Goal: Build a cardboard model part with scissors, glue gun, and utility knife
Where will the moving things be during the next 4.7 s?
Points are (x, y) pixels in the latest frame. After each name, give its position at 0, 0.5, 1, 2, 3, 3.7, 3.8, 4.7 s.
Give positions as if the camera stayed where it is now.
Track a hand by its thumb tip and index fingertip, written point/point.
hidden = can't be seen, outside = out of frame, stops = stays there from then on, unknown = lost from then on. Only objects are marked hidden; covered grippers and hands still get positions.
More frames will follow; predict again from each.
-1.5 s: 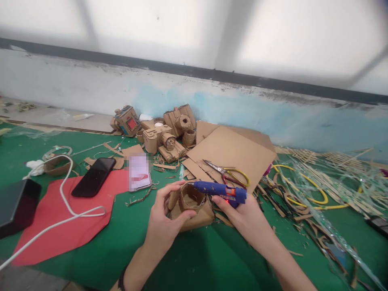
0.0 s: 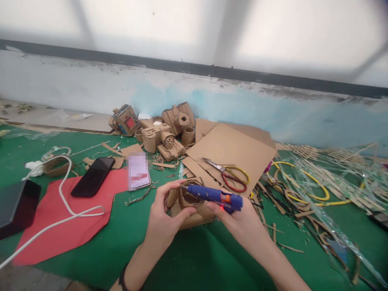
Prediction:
blue hot glue gun: (216, 196) (222, 193) (230, 195) (233, 190) (230, 190) (230, 191) (232, 192) (246, 204)
right hand: (204, 200)/(205, 202) (209, 195)/(210, 201) (219, 196)/(216, 200) (220, 191)/(220, 195) (217, 191)/(217, 199) (218, 193)/(217, 201) (219, 193)/(218, 200) (229, 207)/(225, 202)

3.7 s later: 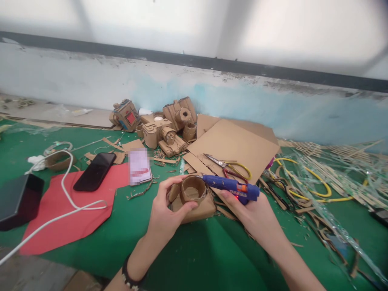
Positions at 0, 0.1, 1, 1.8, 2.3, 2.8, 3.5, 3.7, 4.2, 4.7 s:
blue hot glue gun: (232, 187) (234, 187) (248, 199) (245, 194) (248, 191) (241, 185) (238, 191) (238, 192) (235, 188) (246, 187)
round cardboard disc: (173, 192) (174, 193) (174, 193) (174, 193) (173, 194) hidden hidden hidden (216, 233) (197, 216)
left hand: (194, 200)/(181, 181) (194, 200)/(181, 181) (194, 200)/(181, 182) (194, 200)/(181, 182) (191, 198)/(180, 182) (162, 195)/(170, 191) (248, 236)/(245, 222) (250, 237)/(246, 223) (243, 242)/(237, 218) (187, 201)/(178, 183)
right hand: (219, 188)/(218, 196) (220, 188)/(219, 195) (230, 202)/(227, 198) (232, 197)/(225, 201) (234, 194)/(228, 202) (227, 190)/(224, 183) (227, 197)/(232, 179) (227, 196)/(233, 179) (224, 193)/(225, 182) (233, 187)/(229, 195)

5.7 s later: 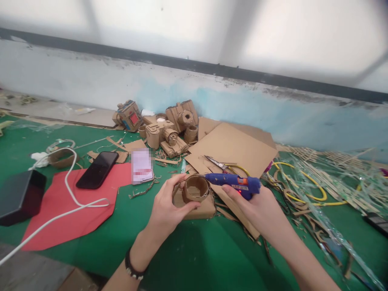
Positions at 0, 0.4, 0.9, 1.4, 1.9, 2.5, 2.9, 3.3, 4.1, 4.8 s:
blue hot glue gun: (235, 182) (237, 183) (241, 187) (245, 192) (244, 191) (246, 192) (246, 194) (246, 199) (245, 194) (246, 193)
cardboard box model with ring: (195, 196) (196, 196) (195, 193) (193, 189) (194, 188) (196, 187) (195, 185) (194, 182) (195, 182) (198, 184)
left hand: (195, 201)/(185, 176) (197, 200)/(185, 177) (196, 198)/(183, 175) (193, 195)/(182, 174) (194, 196)/(184, 175) (195, 196)/(187, 174) (195, 195)/(187, 172) (193, 193)/(186, 170) (190, 194)/(187, 173) (192, 196)/(189, 175)
right hand: (222, 182)/(224, 189) (224, 184)/(225, 190) (229, 188)/(228, 192) (231, 194)/(231, 202) (231, 193)/(232, 201) (231, 195)/(230, 201) (231, 196)/(231, 201) (230, 200)/(229, 206) (231, 195)/(229, 199) (230, 194)/(228, 196)

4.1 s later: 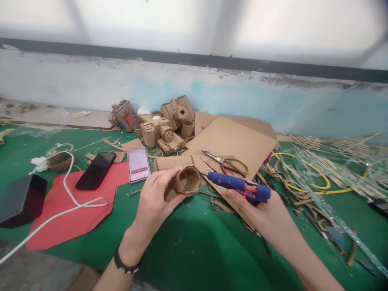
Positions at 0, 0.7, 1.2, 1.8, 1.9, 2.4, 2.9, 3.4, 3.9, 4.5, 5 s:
blue hot glue gun: (239, 186) (241, 185) (244, 190) (244, 196) (243, 196) (242, 201) (245, 203) (245, 203) (243, 203) (243, 198) (242, 192)
left hand: (185, 189)/(179, 168) (187, 191)/(182, 170) (188, 190)/(183, 170) (187, 188)/(182, 168) (187, 187)/(181, 167) (186, 186)/(181, 166) (185, 189)/(182, 169) (185, 189)/(185, 169) stops
right hand: (224, 187)/(225, 192) (225, 187)/(224, 190) (226, 192)/(225, 196) (227, 197)/(228, 202) (226, 199)/(225, 199) (224, 202)/(223, 200) (228, 203)/(225, 201) (229, 203)/(227, 207) (227, 204)/(227, 204) (227, 198)/(227, 203) (225, 192)/(225, 193)

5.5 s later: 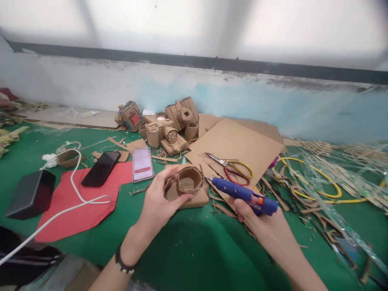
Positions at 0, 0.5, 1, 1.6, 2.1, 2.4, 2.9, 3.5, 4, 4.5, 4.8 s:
blue hot glue gun: (246, 196) (246, 192) (230, 189) (229, 189) (234, 189) stops
cardboard box model with ring: (190, 187) (190, 192) (191, 192) (191, 192) (182, 195) (182, 195) (182, 195) (184, 192) (179, 191) stops
round cardboard disc: (171, 190) (168, 186) (170, 183) (171, 184) (156, 178) (173, 200) (186, 188) (194, 180) (185, 179) stops
left hand: (189, 191)/(178, 168) (188, 197)/(176, 169) (194, 193)/(179, 165) (194, 190)/(177, 167) (121, 165)/(154, 147) (146, 192)/(175, 150) (188, 193)/(174, 165) (197, 192)/(190, 171) (196, 193)/(191, 172) (195, 192)/(189, 171) (193, 193)/(189, 171)
right hand: (229, 195)/(229, 198) (233, 193)/(227, 189) (236, 196)/(230, 184) (233, 194)/(225, 182) (176, 202)/(178, 168) (175, 197)/(160, 182) (222, 168)/(225, 152) (190, 186)/(192, 175) (185, 200)/(177, 182) (188, 201)/(179, 180) (186, 201)/(175, 180)

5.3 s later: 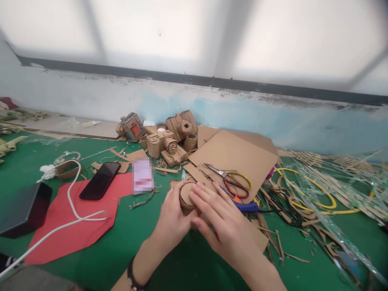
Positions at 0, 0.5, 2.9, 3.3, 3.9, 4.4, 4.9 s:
cardboard box model with ring: (189, 204) (186, 201) (194, 214) (199, 216) (193, 203) (197, 201) (198, 201)
left hand: (199, 205)/(191, 183) (199, 204)/(192, 183) (201, 206)/(194, 187) (201, 206)/(198, 187) (205, 215)/(186, 176) (201, 209)/(200, 189) (195, 205)/(200, 191)
right hand: (197, 213)/(189, 192) (193, 215)/(184, 192) (154, 174)/(155, 158) (151, 177)/(150, 166) (231, 188)/(207, 176) (198, 211)/(198, 192) (199, 208)/(197, 193)

